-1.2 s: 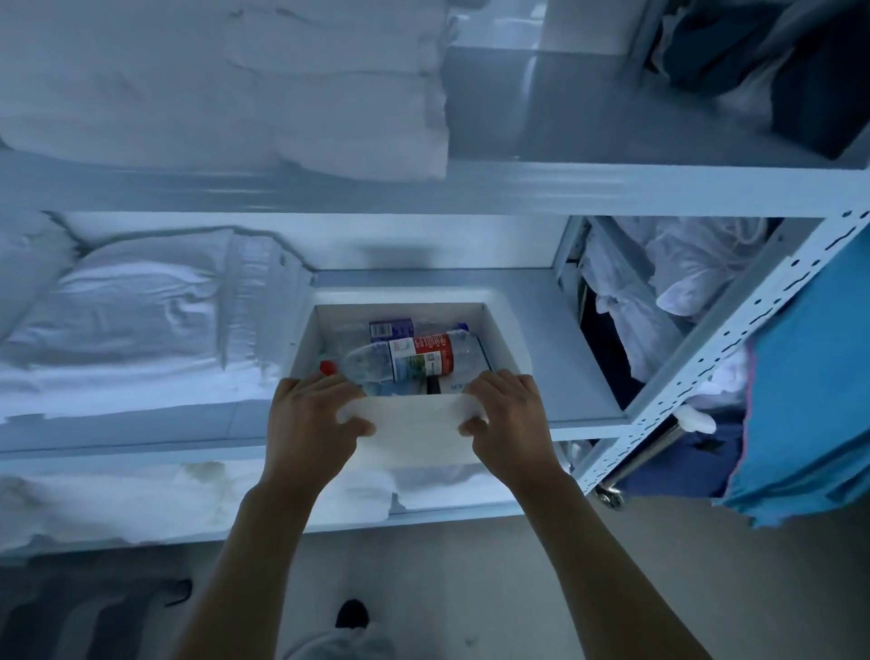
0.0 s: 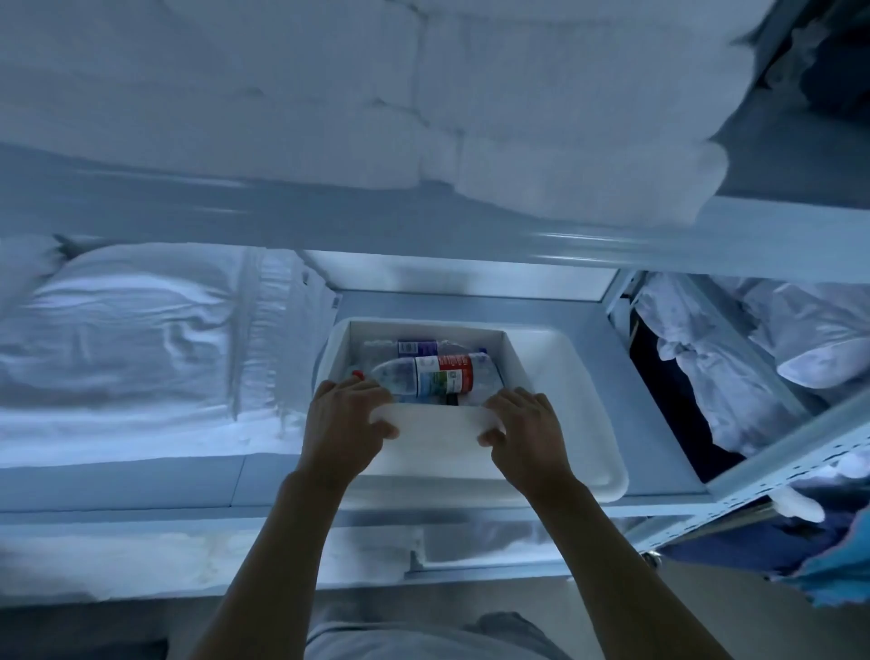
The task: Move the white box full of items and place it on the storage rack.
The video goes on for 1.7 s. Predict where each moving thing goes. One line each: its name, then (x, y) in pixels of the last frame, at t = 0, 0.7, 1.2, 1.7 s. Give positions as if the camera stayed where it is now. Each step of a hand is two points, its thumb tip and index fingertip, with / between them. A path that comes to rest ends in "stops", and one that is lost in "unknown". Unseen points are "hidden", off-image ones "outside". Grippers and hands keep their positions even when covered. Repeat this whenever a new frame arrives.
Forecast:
white box of bottles and items: (426, 391) (420, 384) stops
left hand: (397, 438)/(389, 409) (383, 429)/(388, 416) (383, 419)/(387, 405) (380, 419)/(383, 416)
right hand: (483, 445)/(482, 418) (475, 434)/(471, 418) (464, 416)/(460, 406) (464, 416)/(453, 410)

